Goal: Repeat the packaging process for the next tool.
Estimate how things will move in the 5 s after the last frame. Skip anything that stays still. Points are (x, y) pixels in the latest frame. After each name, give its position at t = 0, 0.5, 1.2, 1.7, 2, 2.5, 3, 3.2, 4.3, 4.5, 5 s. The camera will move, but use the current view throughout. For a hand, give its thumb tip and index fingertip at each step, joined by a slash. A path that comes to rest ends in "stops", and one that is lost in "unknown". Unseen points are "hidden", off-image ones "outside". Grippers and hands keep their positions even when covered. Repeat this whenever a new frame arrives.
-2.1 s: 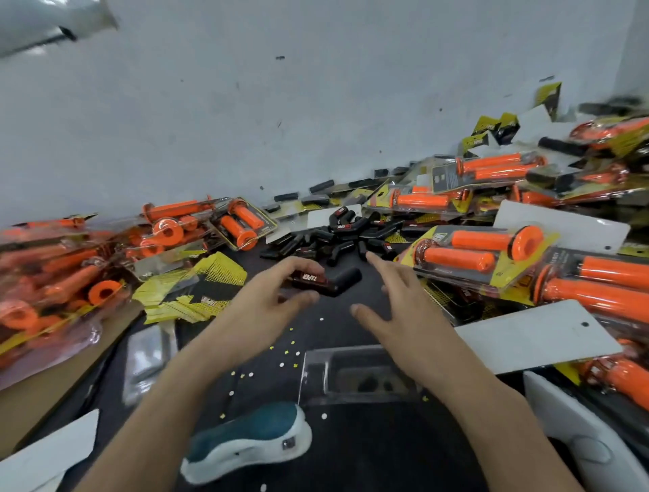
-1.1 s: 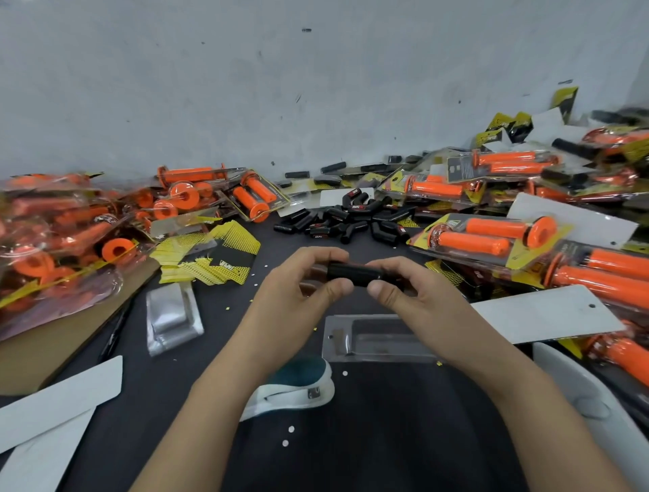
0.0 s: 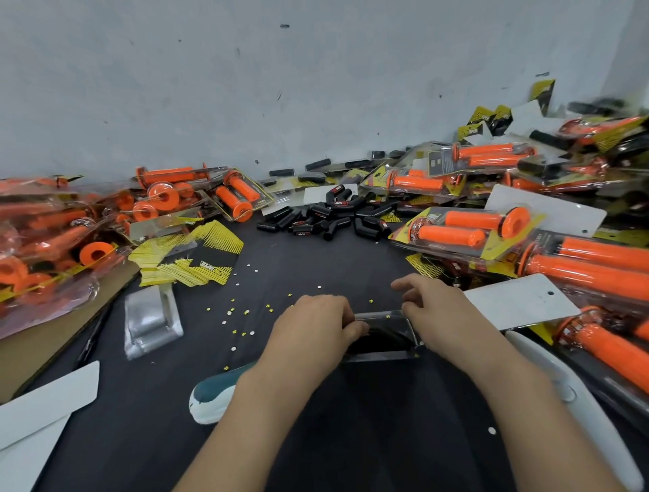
black angled spark plug cap: (379, 340) (366, 337) stops
clear plastic blister shell: (377, 337) (359, 336) (359, 336) (359, 336) (359, 336) (359, 336) (359, 336) (359, 336) (355, 327) stops
yellow-black backing card with white back: (215, 254) (215, 254) (219, 244) (309, 265) (291, 278) (291, 288) (294, 285) (297, 279) (276, 316) (281, 316) (278, 311)
left hand: (365, 317)/(349, 322) (223, 284)/(231, 264) (214, 246)/(211, 244) (248, 275)/(274, 269) (231, 294)/(240, 309) (234, 303)/(243, 306) (219, 314)/(235, 298) (228, 295)/(242, 300) (205, 298)/(212, 317) (214, 297)/(225, 316) (214, 285)/(221, 295)
right hand: (409, 298)/(391, 278) (390, 269)/(380, 261) (373, 260)/(366, 248) (361, 263)/(359, 235) (340, 276)/(335, 250) (337, 283)/(327, 263) (339, 280)/(329, 260) (343, 279)/(331, 259) (357, 307)/(352, 301) stops

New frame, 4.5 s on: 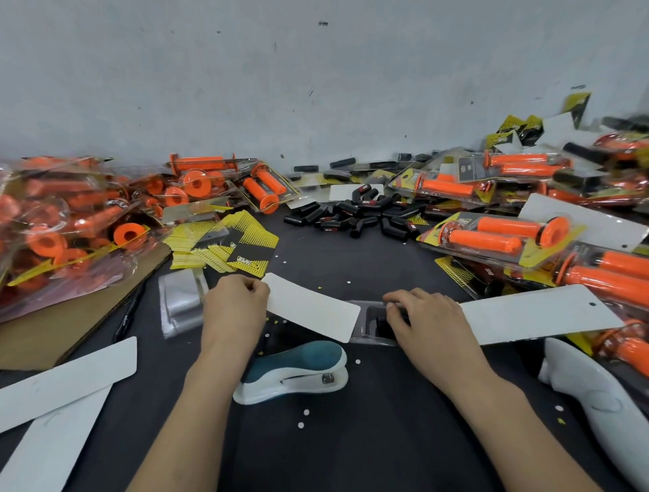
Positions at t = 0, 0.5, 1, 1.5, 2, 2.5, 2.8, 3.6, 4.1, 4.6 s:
black angled spark plug cap: (385, 329) (385, 329) hidden hidden hidden (395, 294) (410, 327) (379, 353) (379, 355) (386, 351)
clear plastic blister shell: (383, 324) (382, 323) (402, 325) (423, 328) (409, 313) (391, 294) (405, 333) (376, 359) (376, 360) (382, 356)
yellow-black backing card with white back: (311, 308) (309, 302) (341, 319) (358, 322) (368, 319) (390, 306) (409, 342) (376, 372) (375, 375) (380, 370)
teal and white stapler: (291, 371) (291, 371) (291, 371) (291, 371) (291, 371) (291, 371) (291, 371) (306, 369) (299, 376) (315, 372)
left hand: (251, 284)/(260, 303) (252, 272)/(259, 282) (287, 297)/(287, 321) (300, 305)/(297, 329) (320, 310)/(318, 318) (318, 293)/(324, 298) (298, 282)/(308, 276) (339, 292)/(342, 316) (331, 313)/(344, 326) (331, 318)/(346, 324)
right hand: (392, 302)/(384, 297) (392, 301)/(384, 296) (391, 296)/(381, 281) (421, 307)/(428, 282) (412, 311)/(412, 269) (424, 278)/(406, 279) (437, 315)/(431, 297) (403, 337)/(399, 317) (401, 338)/(399, 318) (423, 354)/(410, 328)

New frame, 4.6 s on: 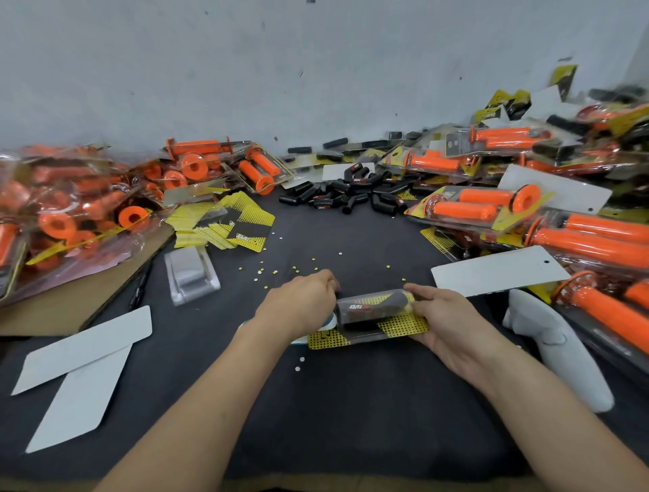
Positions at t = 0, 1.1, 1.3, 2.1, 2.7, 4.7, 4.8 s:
black angled spark plug cap: (373, 309) (370, 315) (358, 329) (378, 297) (392, 274) hidden hidden
clear plastic blister shell: (370, 314) (366, 320) (351, 333) (351, 333) (383, 270) hidden hidden
yellow-black backing card with white back: (367, 324) (362, 330) (342, 335) (342, 335) (374, 271) hidden hidden
teal and white stapler: (309, 328) (305, 330) (304, 329) (299, 326) (289, 332) stops
right hand: (405, 309)/(394, 289) (407, 286)/(396, 267) (306, 248)/(292, 251) (327, 273)/(328, 251) (366, 297)/(376, 251) (464, 190)/(461, 167) (414, 203)/(414, 178)

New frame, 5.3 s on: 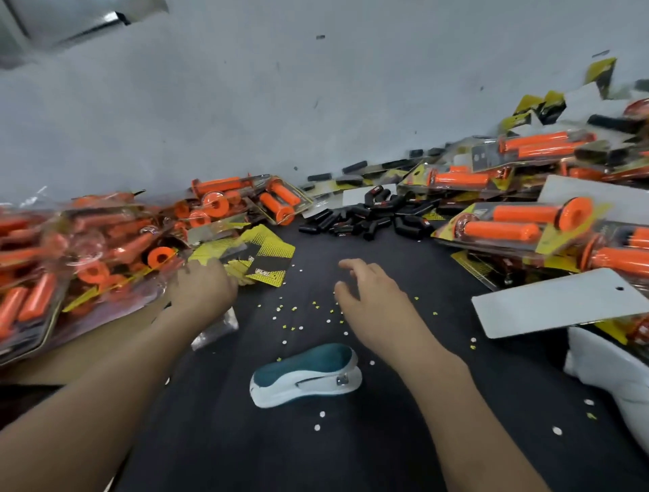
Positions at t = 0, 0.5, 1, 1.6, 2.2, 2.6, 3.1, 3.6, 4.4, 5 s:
clear plastic blister shell: hidden (213, 314) (216, 316) (329, 237) (375, 296) (386, 311) (394, 322) stops
black angled spark plug cap: hidden hidden hidden hidden hidden hidden hidden hidden (394, 269) (395, 282)
left hand: (229, 277)/(211, 272) (218, 278)/(185, 277) (214, 280)/(183, 271) (322, 231)/(332, 233) (326, 281)/(333, 279) (347, 300)/(342, 325) (347, 265)/(342, 271) (378, 234)/(363, 241) (372, 258)/(384, 287) (381, 278)/(379, 272)
right hand: (340, 277)/(339, 258) (331, 283)/(329, 264) (336, 281)/(333, 263) (352, 253)/(345, 249) (399, 270)/(375, 267) (419, 286)/(384, 284) (409, 265)/(397, 263) (431, 252)/(417, 248) (413, 248)/(405, 238) (412, 259)/(406, 240)

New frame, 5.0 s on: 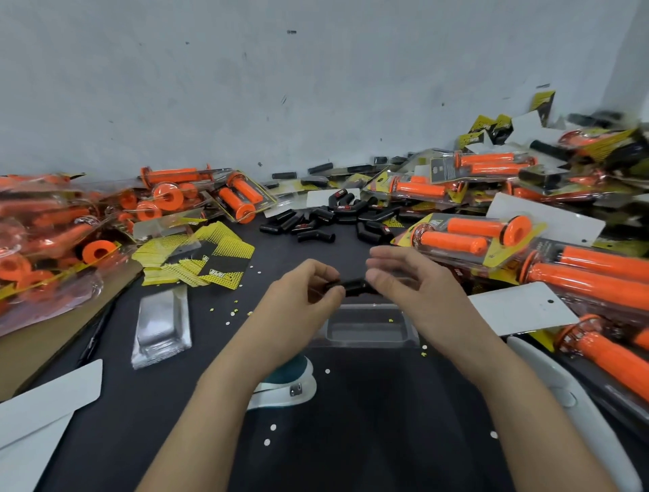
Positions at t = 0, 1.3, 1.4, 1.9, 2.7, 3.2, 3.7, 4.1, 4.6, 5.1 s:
clear plastic blister shell: (365, 326) (365, 326) (365, 326) (365, 326) (365, 326) (365, 326) (365, 326) (338, 325) stops
black angled spark plug cap: (355, 287) (363, 331) (363, 331) (363, 331) (363, 331) (363, 331) (363, 331) hidden hidden hidden
yellow-black backing card with white back: (226, 257) (226, 257) (225, 255) (261, 233) (281, 293) (295, 287) (273, 316) (279, 310) (273, 317) (273, 316)
left hand: (342, 285)/(340, 279) (215, 289)/(225, 269) (215, 283)/(224, 271) (214, 229)/(227, 235) (219, 303)/(240, 306) (217, 278)/(232, 299) (208, 294)/(224, 307) (218, 291)/(220, 288) (210, 296)/(216, 294) (212, 296)/(215, 293)
right hand: (372, 269)/(368, 249) (405, 269)/(392, 260) (404, 267)/(392, 258) (386, 259)/(377, 244) (328, 289)/(318, 267) (340, 281)/(332, 260) (342, 303)/(334, 289) (337, 318)/(333, 307) stops

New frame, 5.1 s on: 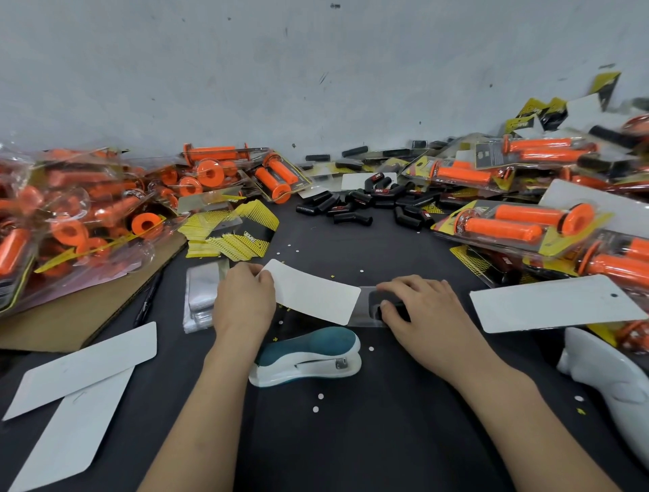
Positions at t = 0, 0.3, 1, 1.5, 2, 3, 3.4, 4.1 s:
clear plastic blister shell: (375, 306) (376, 307) (381, 308) (405, 303) (430, 298) (413, 285) (428, 330) (397, 335)
black angled spark plug cap: hidden hidden hidden hidden hidden (415, 286) (430, 323) (398, 328)
yellow-black backing card with white back: (311, 294) (314, 298) (324, 297) (343, 303) (368, 306) (412, 299) (434, 346) (401, 353)
left hand: (257, 269)/(258, 267) (260, 277)/(263, 279) (271, 278)/(277, 281) (289, 288)/(291, 310) (316, 295)/(313, 317) (333, 277)/(346, 277) (316, 267)/(326, 264) (340, 269)/(344, 285)
right hand: (385, 299)/(377, 285) (386, 299)/(375, 281) (387, 297)/(375, 280) (389, 291)/(380, 273) (416, 291)/(419, 263) (445, 281)/(431, 276) (458, 322)/(451, 298) (425, 329)/(422, 306)

